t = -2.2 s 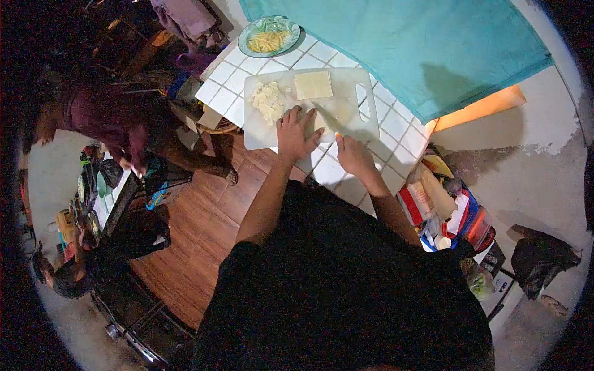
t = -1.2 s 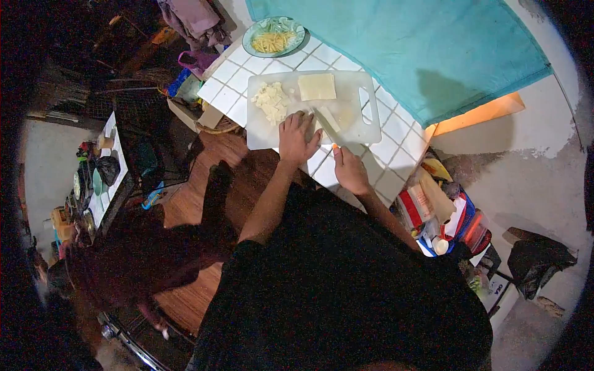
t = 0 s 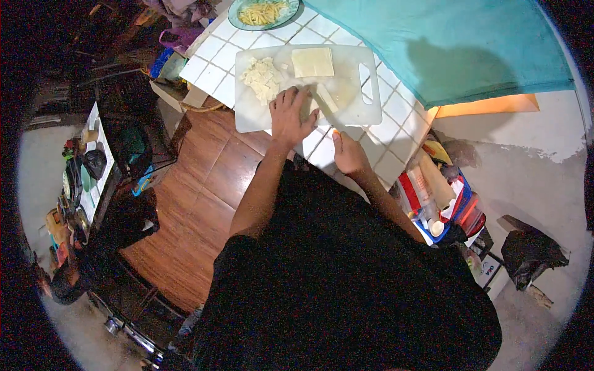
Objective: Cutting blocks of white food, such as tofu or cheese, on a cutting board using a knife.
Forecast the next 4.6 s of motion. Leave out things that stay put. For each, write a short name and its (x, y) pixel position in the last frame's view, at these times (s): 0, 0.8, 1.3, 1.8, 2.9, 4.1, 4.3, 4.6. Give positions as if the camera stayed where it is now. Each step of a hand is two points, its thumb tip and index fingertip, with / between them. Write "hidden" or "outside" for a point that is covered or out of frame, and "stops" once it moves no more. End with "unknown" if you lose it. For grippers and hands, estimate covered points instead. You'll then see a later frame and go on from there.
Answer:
kitchen knife with orange handle: (327, 113) (330, 119) (335, 124) (332, 118) (336, 125) (318, 118) (314, 108) (319, 118)
white cheese piece: (311, 107) (309, 106) (308, 102) (298, 106) (300, 109) stops
left hand: (318, 112)/(308, 87) (314, 116)/(317, 90) (313, 116)/(310, 84) (306, 109)/(295, 91) (310, 114)/(302, 96) stops
right hand: (334, 133)/(337, 140) (340, 144)/(342, 151) (346, 153)/(349, 149) (342, 140)/(345, 147) (342, 150)/(347, 153) (326, 136)/(330, 143) (321, 128)/(326, 135) (329, 141)/(333, 149)

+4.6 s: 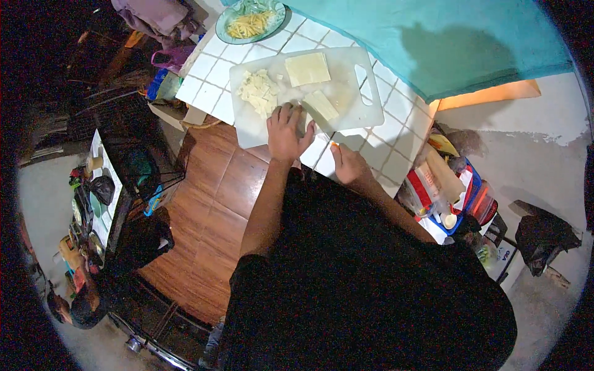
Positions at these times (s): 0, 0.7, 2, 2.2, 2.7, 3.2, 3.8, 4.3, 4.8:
left hand: (311, 124)/(300, 106) (309, 128)/(310, 102) (307, 131)/(292, 106) (306, 131)/(292, 108) (306, 131)/(293, 108) (305, 133)/(305, 104) (301, 128)/(301, 113) (301, 128)/(302, 112) (302, 130)/(290, 99)

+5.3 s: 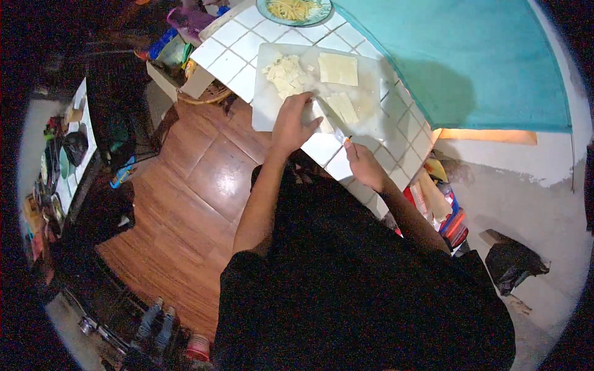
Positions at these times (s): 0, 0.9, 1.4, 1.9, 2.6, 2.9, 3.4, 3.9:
kitchen knife with orange handle: (333, 120) (331, 121) (348, 120) (350, 144) (349, 138) (360, 146) (368, 137) (374, 155)
white cheese piece: (318, 115) (317, 113) hidden hidden (320, 126) (319, 127) (326, 128) (327, 133)
left hand: (320, 119)/(313, 94) (319, 118)/(313, 96) (310, 125)/(316, 102) (302, 127)/(312, 114) (312, 123)/(323, 119) (333, 117)/(354, 106) (335, 120)/(347, 112) (342, 128)/(359, 125)
right hand: (347, 140)/(348, 154) (342, 142)/(342, 152) (352, 144)/(343, 157) (340, 166)/(326, 168) (316, 138)/(317, 149) (321, 139)/(321, 147) (329, 136)/(330, 140) (335, 142)/(335, 147)

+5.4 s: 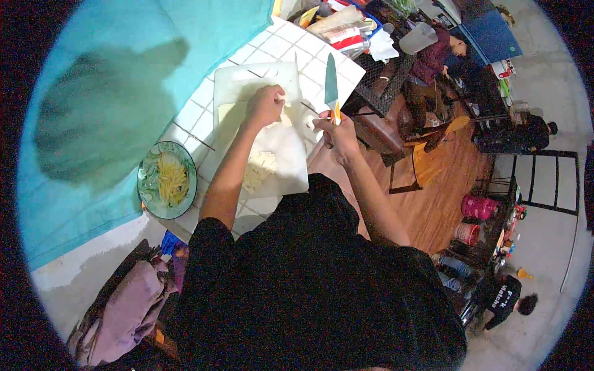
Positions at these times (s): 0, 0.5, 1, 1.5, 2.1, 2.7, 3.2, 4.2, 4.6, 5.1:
kitchen knife with orange handle: (331, 85) (317, 89) (304, 118) (305, 109) (305, 109) (294, 108) (297, 106) (295, 112) (315, 120) (302, 150)
white cheese piece: (311, 122) (304, 133) (300, 139) (296, 145) (295, 153) (268, 158) (275, 157) (288, 154) stops
left hand: (284, 101)/(283, 99) (293, 123)/(292, 130) (287, 146)/(286, 149) (290, 149)/(286, 147) (288, 166)/(286, 160) (266, 171)/(266, 162) (268, 173)/(264, 169) (276, 159)/(272, 163) (277, 161)/(273, 163) (285, 158)/(278, 152)
right hand: (316, 121)/(322, 117) (308, 132)/(317, 129) (307, 159)/(313, 155) (301, 149)/(304, 142) (309, 150)/(312, 140) (309, 144)/(310, 135) (312, 143)/(315, 134) (300, 151)/(304, 140) (318, 151)/(317, 152) (318, 177)/(317, 180)

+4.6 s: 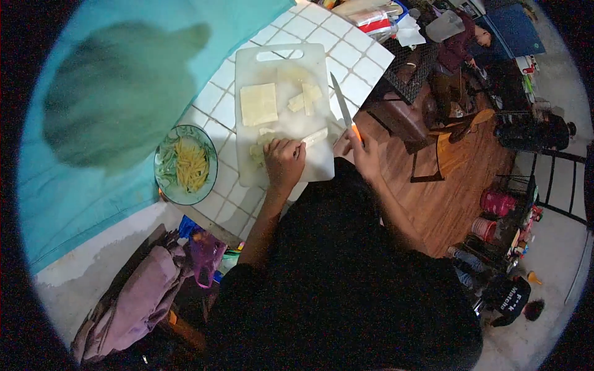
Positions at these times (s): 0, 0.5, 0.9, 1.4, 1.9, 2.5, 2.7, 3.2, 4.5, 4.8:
kitchen knife with orange handle: (343, 104) (329, 135) (325, 139) (326, 142) (326, 143) (319, 139) (318, 142) (312, 138) (348, 129) (355, 131)
left hand: (302, 146)/(298, 147) (311, 143)/(304, 137) (320, 142)/(318, 137) (319, 141)/(319, 138) (319, 140)/(317, 137) (304, 148)/(298, 138) (306, 148)/(300, 139) (310, 145)/(304, 140) (311, 137)/(306, 129) (318, 141)/(313, 137)
right hand: (345, 137)/(344, 138) (345, 164)/(342, 166) (343, 163)/(341, 170) (340, 162)/(340, 167) (338, 162)/(340, 168) (338, 163)/(337, 170) (335, 164)/(336, 171) (330, 160)/(331, 167) (359, 156)/(355, 170) (363, 158)/(358, 170)

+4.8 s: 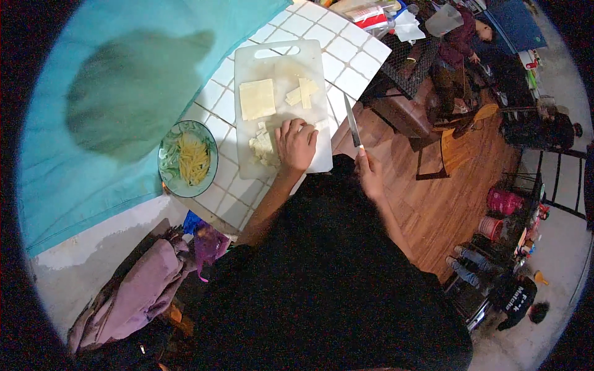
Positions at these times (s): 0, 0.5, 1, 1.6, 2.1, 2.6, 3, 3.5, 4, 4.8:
kitchen knife with orange handle: (353, 123) (350, 121) (356, 119) (351, 119) (370, 119) (364, 122) (359, 124) (333, 124) (338, 117) (318, 122)
white cheese strip: (295, 96) (295, 96) (295, 96) (295, 96) (302, 94) (306, 104) (307, 115) (305, 123) (315, 119) (310, 120)
left hand: (316, 134)/(311, 130) (282, 132)/(276, 126) (324, 127)/(321, 124) (290, 119)/(285, 115) (315, 110)/(299, 105) (310, 106)/(304, 103) (309, 121)/(305, 116) (293, 129)/(296, 124) (307, 116)/(307, 114) (307, 124)/(300, 120)
right hand: (361, 150)/(357, 163) (359, 149)/(354, 161) (363, 147)/(358, 160) (359, 145)/(354, 159) (374, 146)/(366, 158) (369, 150)/(361, 162) (366, 151)/(360, 164) (347, 150)/(346, 150) (351, 145)/(349, 145) (335, 146)/(334, 146)

